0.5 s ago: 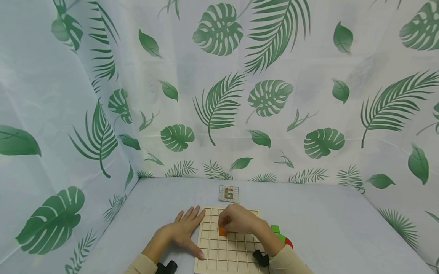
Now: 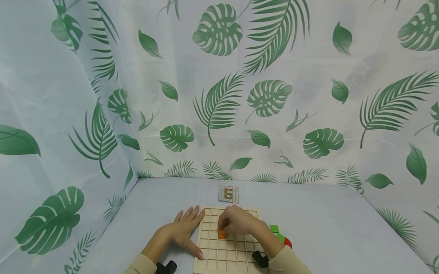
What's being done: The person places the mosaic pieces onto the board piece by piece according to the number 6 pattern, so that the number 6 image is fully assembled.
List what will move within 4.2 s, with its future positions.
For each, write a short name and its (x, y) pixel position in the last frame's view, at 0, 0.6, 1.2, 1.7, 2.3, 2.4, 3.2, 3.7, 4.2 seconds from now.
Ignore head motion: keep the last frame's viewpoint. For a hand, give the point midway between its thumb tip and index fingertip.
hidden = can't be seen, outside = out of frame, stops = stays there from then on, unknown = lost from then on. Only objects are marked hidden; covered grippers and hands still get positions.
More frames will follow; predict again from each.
right hand: (229, 231) (229, 234) (229, 235) (229, 229) (238, 218) (240, 217) (258, 215) (266, 216) (282, 242)

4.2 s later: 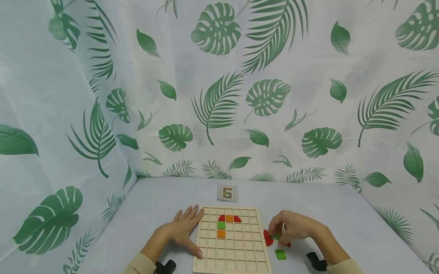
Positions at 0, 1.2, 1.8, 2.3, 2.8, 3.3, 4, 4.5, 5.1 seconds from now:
green square tile: (281, 254) (276, 249) (261, 228) (240, 216) (229, 223) (230, 226) (230, 234) stops
right hand: (280, 241) (284, 250) (267, 227) (244, 214) (235, 221) (235, 224) (236, 231) (237, 234) (239, 227)

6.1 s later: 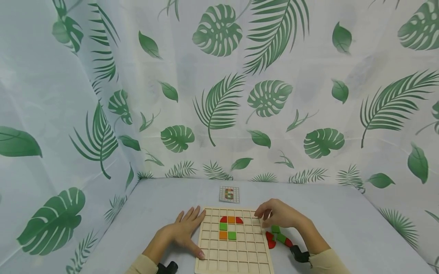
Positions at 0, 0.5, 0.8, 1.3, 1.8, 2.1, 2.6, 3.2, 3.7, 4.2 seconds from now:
red quarter-circle tile: (269, 236) (269, 236) (269, 236) (268, 236) (267, 227) (264, 224) (256, 219) (238, 222) (241, 232) (241, 236)
right hand: (264, 221) (269, 226) (272, 232) (274, 236) (274, 229) (269, 226) (261, 220) (244, 221) (247, 230) (246, 234)

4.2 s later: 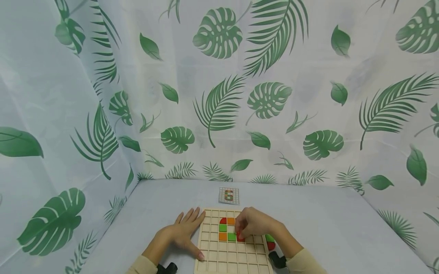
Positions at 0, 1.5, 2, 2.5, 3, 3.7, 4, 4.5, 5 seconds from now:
green square tile: (275, 231) (275, 231) (275, 231) (274, 230) (273, 228) (265, 220) (258, 217) (242, 218) (230, 221)
right hand: (245, 235) (262, 224) (272, 226) (281, 230) (280, 229) (272, 219) (263, 215) (247, 215) (236, 217)

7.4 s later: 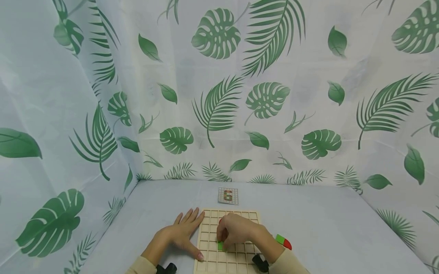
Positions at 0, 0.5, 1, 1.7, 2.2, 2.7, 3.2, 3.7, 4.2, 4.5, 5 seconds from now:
green square tile: (269, 238) (269, 238) (269, 238) (269, 238) (269, 238) (269, 238) (268, 237) (268, 237) (268, 235) (268, 234) (266, 228)
right hand: (228, 245) (228, 244) (237, 227) (261, 223) (269, 227) (272, 233) (274, 235) (275, 236) (275, 235) (275, 234) (272, 228)

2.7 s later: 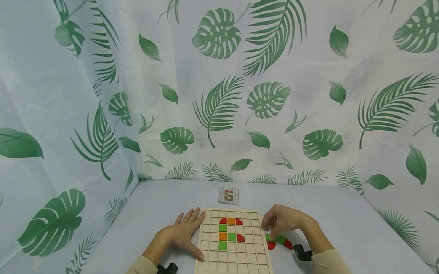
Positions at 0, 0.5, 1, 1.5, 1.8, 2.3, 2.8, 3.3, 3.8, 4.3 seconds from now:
green square tile: (270, 237) (269, 237) (269, 237) (269, 236) (269, 234) (267, 228) (266, 224) (260, 217) (252, 218) (244, 227)
right hand: (273, 233) (275, 236) (276, 236) (276, 235) (276, 234) (273, 229) (272, 224) (265, 215) (257, 215) (249, 226)

